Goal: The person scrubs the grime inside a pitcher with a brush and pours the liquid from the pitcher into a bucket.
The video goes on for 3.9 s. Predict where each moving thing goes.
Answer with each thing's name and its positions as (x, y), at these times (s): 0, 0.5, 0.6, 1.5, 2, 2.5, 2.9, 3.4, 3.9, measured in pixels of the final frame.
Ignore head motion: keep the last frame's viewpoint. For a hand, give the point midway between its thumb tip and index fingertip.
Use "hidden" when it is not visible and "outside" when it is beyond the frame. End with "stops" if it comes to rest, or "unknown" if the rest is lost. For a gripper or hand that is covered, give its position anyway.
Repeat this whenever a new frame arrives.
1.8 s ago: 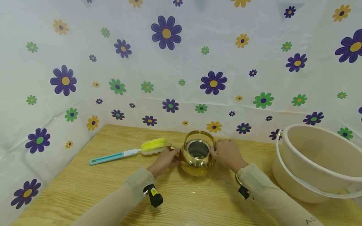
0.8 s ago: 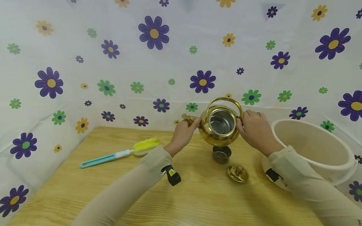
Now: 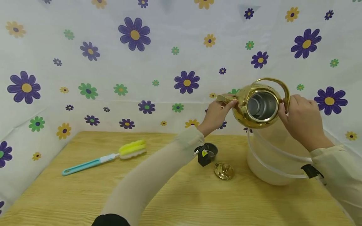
gold metal pitcher: (258, 106) (282, 105) (284, 106) (291, 108) (297, 107) (304, 104) (305, 106) (305, 101) (303, 100)
left hand: (227, 101) (252, 99) (256, 102) (259, 105) (264, 105) (270, 103) (272, 105) (266, 99) (264, 99)
right hand: (273, 107) (298, 114) (298, 117) (299, 123) (304, 122) (308, 121) (306, 124) (314, 121) (308, 122)

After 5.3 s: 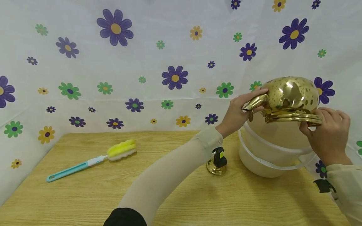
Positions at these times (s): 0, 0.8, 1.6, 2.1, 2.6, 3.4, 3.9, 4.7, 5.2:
gold metal pitcher: (290, 99) (290, 98) (294, 94) (301, 98) (301, 100) (302, 101) (303, 100) (308, 100) (309, 100)
left hand: (253, 100) (253, 100) (256, 98) (262, 100) (263, 102) (264, 103) (264, 102) (269, 99) (269, 99)
right hand: (296, 116) (298, 113) (298, 109) (300, 111) (301, 111) (303, 112) (303, 110) stops

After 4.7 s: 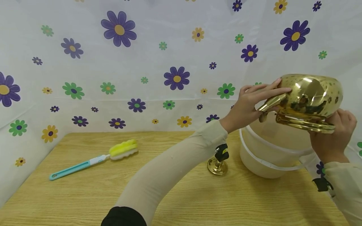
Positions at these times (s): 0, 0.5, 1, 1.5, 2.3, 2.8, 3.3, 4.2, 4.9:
gold metal pitcher: (309, 100) (309, 101) (312, 98) (312, 97) (279, 105) (272, 113) (263, 110) (227, 115) (200, 122)
left hand: (270, 100) (270, 100) (272, 98) (272, 97) (247, 104) (240, 107) (227, 104) (194, 111) (166, 116)
right hand: (304, 110) (304, 109) (306, 107) (307, 107) (288, 120) (286, 117) (275, 106) (239, 109) (212, 112)

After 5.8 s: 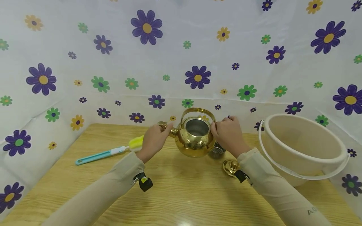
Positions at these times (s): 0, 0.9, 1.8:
gold metal pitcher: (195, 137) (178, 151) (175, 152)
left hand: (163, 130) (153, 144) (148, 148)
right hand: (209, 129) (189, 141) (185, 138)

